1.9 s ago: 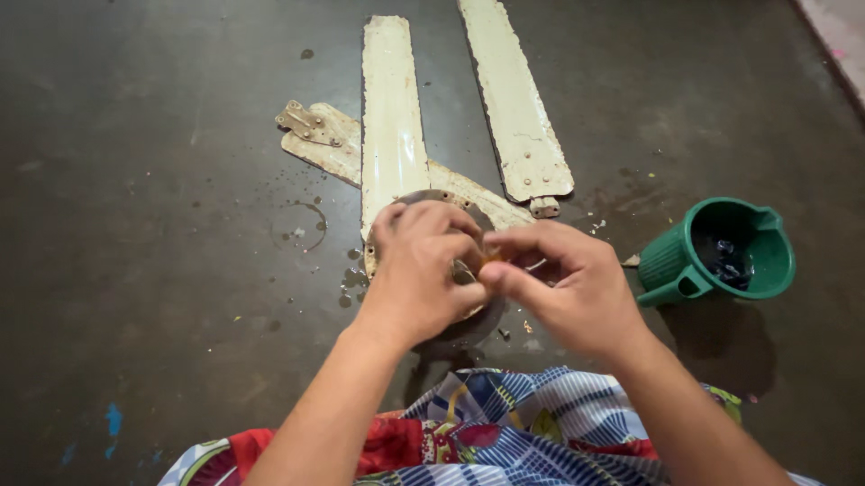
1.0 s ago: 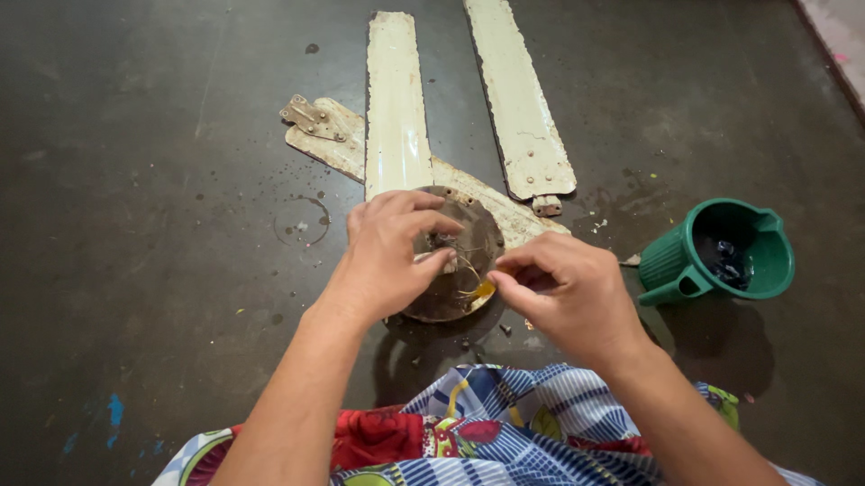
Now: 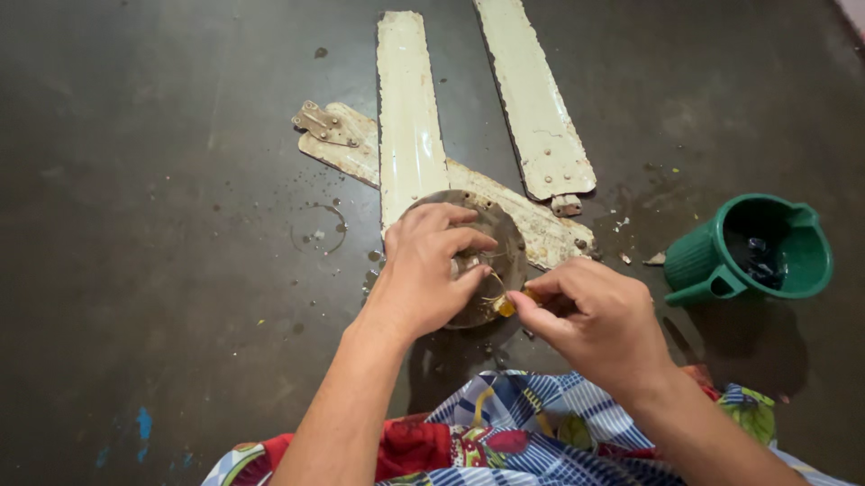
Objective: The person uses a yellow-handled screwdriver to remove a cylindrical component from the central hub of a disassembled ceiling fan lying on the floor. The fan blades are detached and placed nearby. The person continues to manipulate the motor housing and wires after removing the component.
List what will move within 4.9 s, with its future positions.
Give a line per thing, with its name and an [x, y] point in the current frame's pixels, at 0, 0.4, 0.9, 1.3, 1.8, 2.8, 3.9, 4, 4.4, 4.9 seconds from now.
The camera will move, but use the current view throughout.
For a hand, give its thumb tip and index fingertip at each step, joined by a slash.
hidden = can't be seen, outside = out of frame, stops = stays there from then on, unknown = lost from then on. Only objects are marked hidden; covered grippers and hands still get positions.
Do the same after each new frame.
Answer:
yellow-handled screwdriver: [508, 305] [510, 300] [510, 304] [503, 309] [507, 301] [514, 286] [515, 304] [517, 308] [524, 294] [514, 309]
left hand: [483, 270]/[486, 246] [483, 270]/[487, 246] [483, 271]/[486, 248] [479, 318]/[495, 282] [503, 317]/[497, 284] [504, 312]/[500, 276] [505, 322]/[500, 283] stops
right hand: [518, 299]/[537, 292] [514, 302]/[533, 293] [516, 304]/[533, 292] [516, 311]/[513, 292] [504, 313]/[509, 293] [511, 306]/[515, 283] [515, 306]/[523, 297] [527, 316]/[511, 305] [516, 312]/[525, 301] [522, 309]/[522, 299]

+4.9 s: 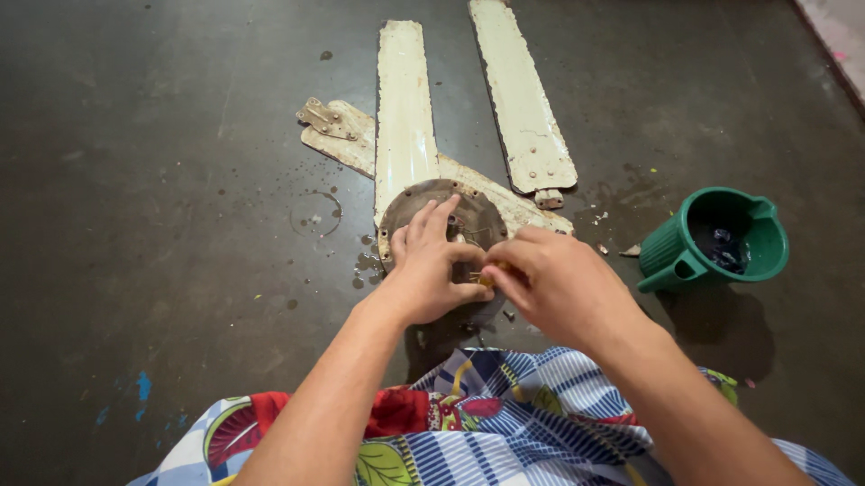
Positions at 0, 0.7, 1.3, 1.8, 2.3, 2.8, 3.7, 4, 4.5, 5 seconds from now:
yellow-handled screwdriver: [489, 278] [489, 282] [491, 266] [485, 273] [479, 279] [499, 276] [656, 80] hidden hidden hidden
left hand: [484, 300]/[480, 266] [464, 292]/[486, 259] [456, 280]/[475, 256] [453, 284]/[481, 261] [423, 251]/[425, 233] [470, 312]/[474, 287] [450, 291]/[445, 287] [403, 304]/[411, 293] [359, 266]/[365, 263] [378, 204]/[378, 200]
right hand: [496, 278]/[497, 270] [501, 287]/[489, 278] [482, 282]/[473, 254] [506, 288]/[477, 283] [473, 267]/[453, 241] [508, 284]/[468, 228] [680, 3]/outside [570, 152]/[523, 104] [560, 253]/[546, 225] [532, 243]/[519, 229]

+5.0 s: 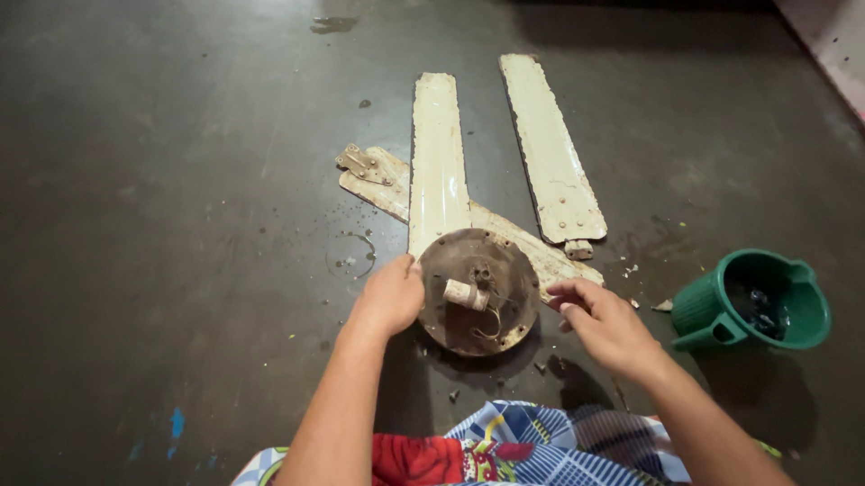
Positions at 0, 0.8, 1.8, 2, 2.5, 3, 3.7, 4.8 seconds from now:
yellow-handled screwdriver: hidden [608, 286] [553, 317] [555, 319] [546, 327] [543, 332] stops
white cylindrical capacitor: [466, 294] [466, 294] [466, 294] [466, 294] [478, 312] stops
left hand: [416, 262]/[414, 256] [392, 256]/[390, 277] [436, 271]/[412, 300] [428, 263]/[411, 292] [473, 296]/[443, 282] [475, 316]/[433, 289] stops
right hand: [566, 307]/[552, 291] [587, 280]/[597, 266] [549, 317]/[569, 303] [548, 319]/[571, 310] [540, 326]/[566, 320] [532, 330]/[567, 333] [535, 327]/[570, 339] [522, 339]/[556, 340]

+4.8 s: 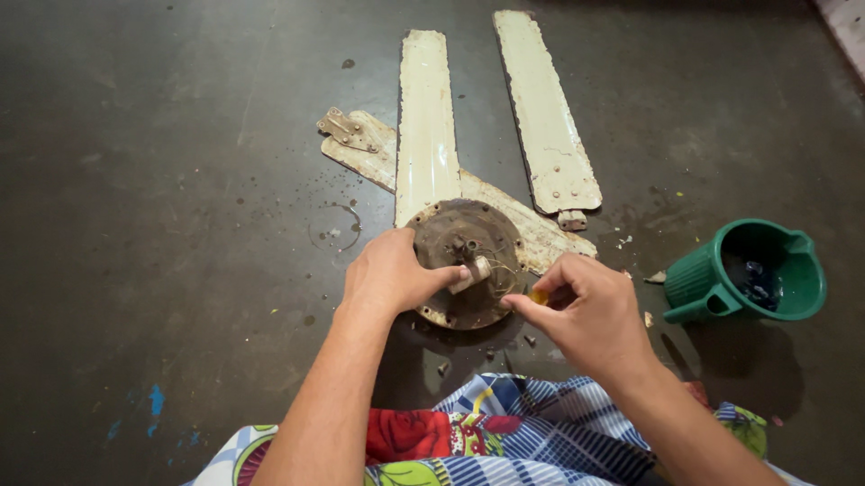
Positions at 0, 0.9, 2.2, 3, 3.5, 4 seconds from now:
round fan motor housing: [464, 265] [461, 263] [473, 271] [448, 270] [444, 258] [450, 257]
left hand: [463, 279]/[419, 254] [466, 278]/[419, 259] [524, 306]/[533, 271] [447, 220]/[408, 196] [466, 224]/[435, 205] [470, 224]/[437, 199]
right hand: [512, 300]/[548, 301] [517, 291]/[535, 280] [529, 298]/[533, 281] [538, 253]/[525, 267] [522, 249]/[519, 285] [524, 227]/[514, 240]

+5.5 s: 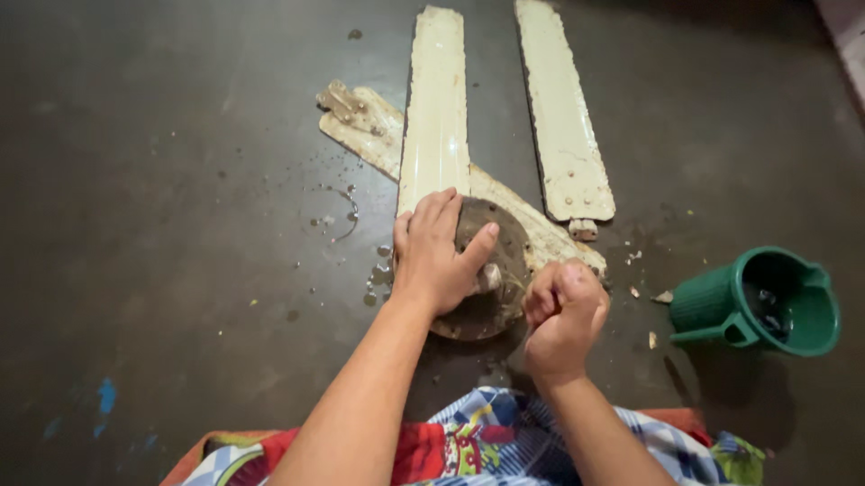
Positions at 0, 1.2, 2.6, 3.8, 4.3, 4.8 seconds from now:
yellow-handled screwdriver: hidden [536, 314] [606, 316] [583, 313] [585, 306] [583, 287]
round fan motor housing: [465, 267] [471, 274] [468, 275] [475, 283] stops
left hand: [492, 232]/[455, 195] [497, 242]/[472, 200] [493, 241]/[454, 200] [388, 222]/[394, 235] [382, 223]/[389, 237] [392, 233]/[402, 254]
right hand: [573, 271]/[554, 303] [491, 310]/[523, 329] [560, 293]/[564, 334] [610, 255]/[600, 278] [605, 256]/[598, 280] [629, 251]/[588, 277]

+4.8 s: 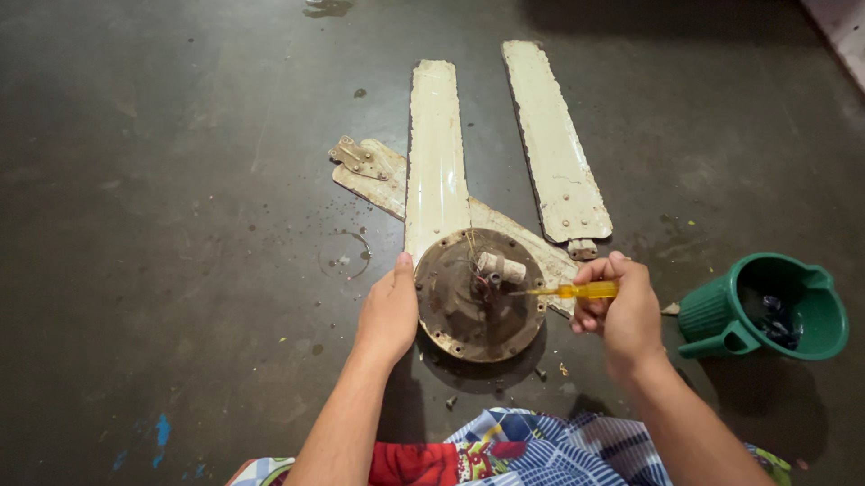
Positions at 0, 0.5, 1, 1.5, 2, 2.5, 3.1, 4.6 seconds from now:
yellow-handled screwdriver: [578, 290] [602, 259] [584, 270] [551, 286] [564, 278] [545, 286] [533, 288] [532, 292]
white cylindrical capacitor: [501, 267] [501, 267] [501, 267] [501, 267] [501, 267] [503, 293] [503, 295] [507, 301]
left hand: [400, 255]/[413, 274] [400, 258]/[409, 278] [400, 255]/[407, 274] [410, 253]/[410, 263] [462, 268]/[459, 253] [489, 287]/[485, 260] [492, 281]/[486, 265] [496, 290]/[493, 272]
right hand: [617, 254]/[582, 281] [636, 247]/[609, 251] [572, 289]/[580, 264] [557, 303]/[536, 275] [542, 301]/[538, 264] [513, 324]/[525, 267] [504, 317]/[520, 267] [504, 313]/[538, 259]

